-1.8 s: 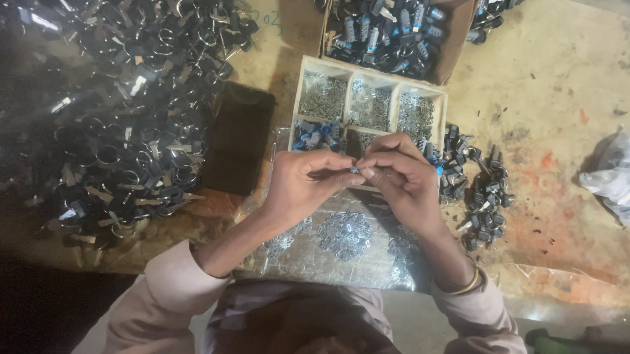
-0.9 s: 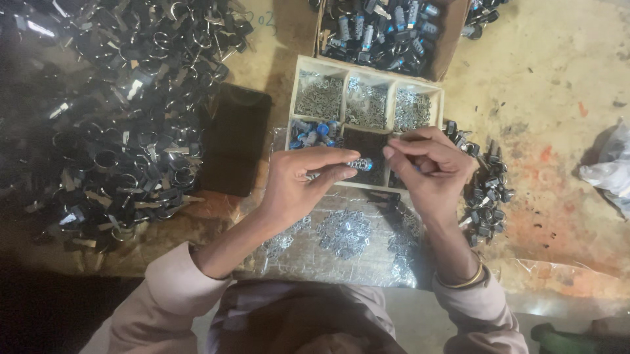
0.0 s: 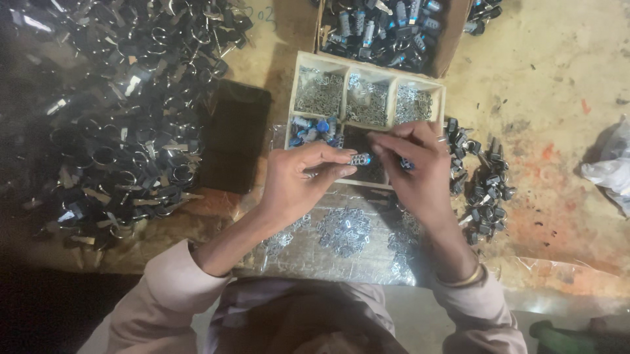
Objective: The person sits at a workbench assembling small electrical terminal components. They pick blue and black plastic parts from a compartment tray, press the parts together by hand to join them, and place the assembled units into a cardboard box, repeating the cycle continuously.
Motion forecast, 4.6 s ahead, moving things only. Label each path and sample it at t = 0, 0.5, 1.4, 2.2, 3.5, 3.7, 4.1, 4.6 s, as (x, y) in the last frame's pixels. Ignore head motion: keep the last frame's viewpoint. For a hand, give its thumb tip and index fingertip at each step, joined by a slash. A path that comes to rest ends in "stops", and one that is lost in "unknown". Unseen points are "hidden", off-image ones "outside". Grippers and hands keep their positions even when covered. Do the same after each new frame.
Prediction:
blue-capped grey lock cylinder: (359, 159) (356, 149) (360, 148) (356, 150) (341, 157) (330, 169) (341, 225) (320, 281)
left hand: (346, 166)/(348, 157) (344, 156)/(345, 147) (351, 155)/(354, 144) (341, 158)/(344, 149) (331, 165)/(330, 155) (325, 173)/(324, 161) (326, 235)/(325, 221) (313, 291)/(310, 273)
right hand: (375, 153)/(370, 140) (372, 147)/(370, 140) (374, 158)/(369, 140) (376, 142)/(378, 135) (384, 217)/(387, 209) (374, 260)/(383, 249) (376, 285)/(402, 250) (371, 291)/(386, 262)

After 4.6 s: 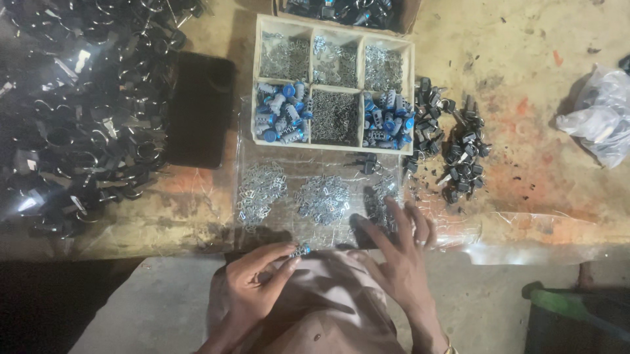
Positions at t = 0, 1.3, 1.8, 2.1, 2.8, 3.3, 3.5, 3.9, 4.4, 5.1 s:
blue-capped grey lock cylinder: (300, 251) (296, 242) (288, 245) (297, 247) (304, 245) (307, 245) (305, 246) (304, 244) (304, 245) (237, 247)
left hand: (294, 262)/(289, 244) (287, 255)/(287, 241) (281, 257)/(276, 243) (292, 258)/(287, 243) (297, 256)/(295, 242) (298, 257)/(298, 244) (296, 259)/(294, 245) (296, 256)/(293, 243) (297, 256)/(295, 242) (235, 259)/(225, 250)
right hand: (353, 256)/(365, 225) (310, 252)/(305, 236) (311, 261)/(315, 234) (326, 259)/(326, 252) (316, 252)/(323, 243) (355, 232)/(366, 208) (344, 255)/(360, 222) (344, 264)/(341, 256) (315, 257)/(322, 244) (274, 262)/(262, 242)

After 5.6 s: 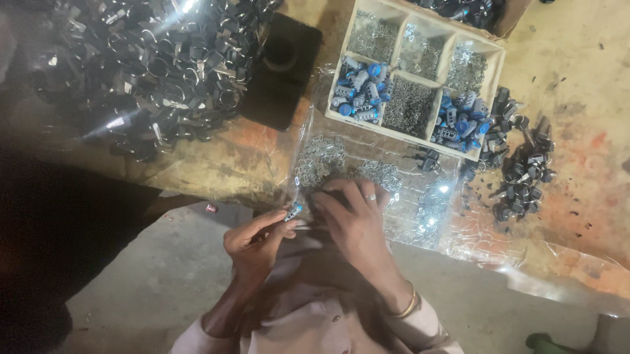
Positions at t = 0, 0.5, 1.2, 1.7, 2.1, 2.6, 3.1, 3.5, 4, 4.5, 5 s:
blue-capped grey lock cylinder: (293, 212) (338, 220) (354, 227) (348, 224) (353, 222) (355, 221) (356, 222) (352, 221) (354, 224) (358, 237) (354, 219)
pair of black-headed keys on a ring: (426, 160) (426, 160) (426, 160) (426, 160) (426, 160) (426, 160) (426, 160) (426, 160) (426, 160) (426, 160) (424, 223)
left hand: (287, 224)/(282, 212) (327, 229)/(329, 215) (343, 237)/(343, 226) (339, 234)/(338, 217) (345, 232)/(344, 217) (341, 233)/(345, 219) (348, 232)/(347, 218) (344, 233)/(342, 218) (341, 233)/(348, 226) (352, 242)/(355, 228) (345, 224)/(345, 211)
right hand: (321, 211)/(318, 197) (362, 223)/(368, 214) (385, 230)/(390, 222) (390, 245)/(416, 217) (374, 247)/(374, 236) (359, 235)/(368, 216) (403, 240)/(423, 223) (374, 251)/(373, 242) (355, 241)/(364, 226) (405, 189)/(417, 173) (428, 225)/(437, 219)

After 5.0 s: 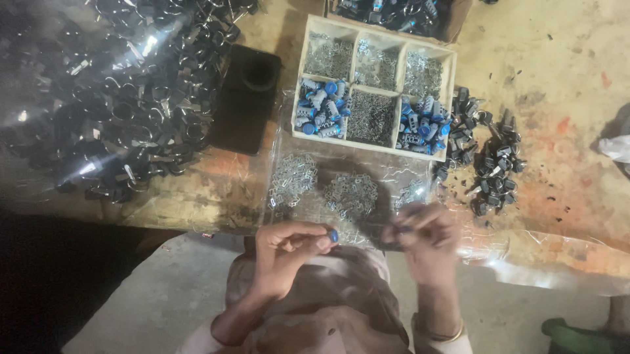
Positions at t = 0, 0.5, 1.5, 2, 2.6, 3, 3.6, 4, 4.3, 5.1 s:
blue-capped grey lock cylinder: (332, 236) (333, 250) hidden hidden hidden hidden hidden hidden hidden hidden
pair of black-headed keys on a ring: (402, 231) (365, 249) hidden hidden hidden hidden hidden hidden hidden hidden
blue-capped grey lock cylinder: hidden hidden hidden hidden hidden hidden (365, 122) (358, 116) (363, 110) (353, 114)
pair of black-headed keys on a ring: hidden hidden hidden (444, 167) (444, 179) (471, 185) (393, 165) (385, 164) stops
left hand: (324, 242)/(323, 229) (324, 251)/(293, 247) (329, 301)/(315, 284) (327, 281)/(315, 269) (399, 150)/(397, 137) (405, 140)/(395, 133) (360, 132)/(369, 113) (350, 127)/(357, 106) (354, 124)/(361, 101) (351, 124)/(348, 110)
right hand: (403, 233)/(411, 226) (371, 253)/(370, 244) (443, 164)/(446, 145) (454, 175)/(455, 156) (453, 192)/(458, 175) (470, 185)/(479, 191) (403, 169)/(407, 157) (376, 130)/(380, 118) (381, 110)/(380, 100) (367, 113)/(361, 106)

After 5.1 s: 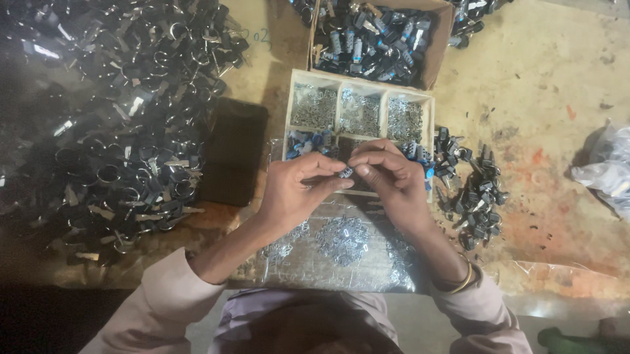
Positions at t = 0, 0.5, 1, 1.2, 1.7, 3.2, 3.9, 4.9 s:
right hand: (358, 170)/(353, 164) (359, 174)/(354, 169) (353, 174)/(349, 169) (355, 174)/(349, 170) (358, 176)/(356, 163) (366, 174)/(377, 152) (367, 168)/(363, 159) (363, 174)/(358, 163)

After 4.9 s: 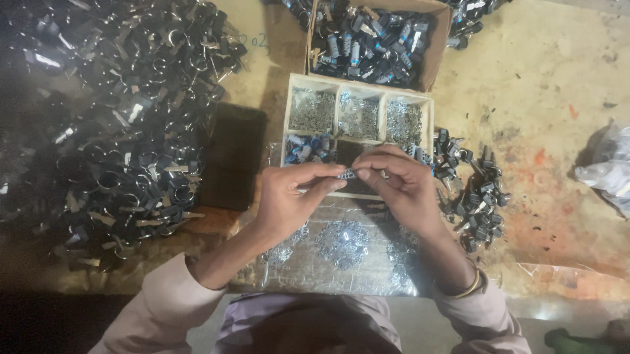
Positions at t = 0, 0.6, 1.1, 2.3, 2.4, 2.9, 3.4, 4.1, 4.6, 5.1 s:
blue-capped grey lock cylinder: (346, 174) (346, 177) (343, 170) (317, 295) (317, 296) (322, 289) (325, 288) (318, 292) (330, 291) (329, 292)
left hand: (338, 183)/(340, 169) (336, 184)/(338, 170) (334, 180)/(336, 164) (310, 309)/(305, 294) (311, 307)/(306, 292) (316, 302)/(312, 288) (317, 305)/(315, 292) (311, 304)/(307, 288) (324, 303)/(322, 288) (323, 306)/(319, 291)
right hand: (361, 178)/(355, 167) (363, 179)/(351, 163) (411, 176)/(404, 161) (364, 292)/(389, 249) (364, 294)/(391, 250) (359, 315)/(357, 302) (335, 298)/(337, 287) (358, 287)/(355, 280) (344, 300)/(349, 289) (379, 280)/(383, 264)

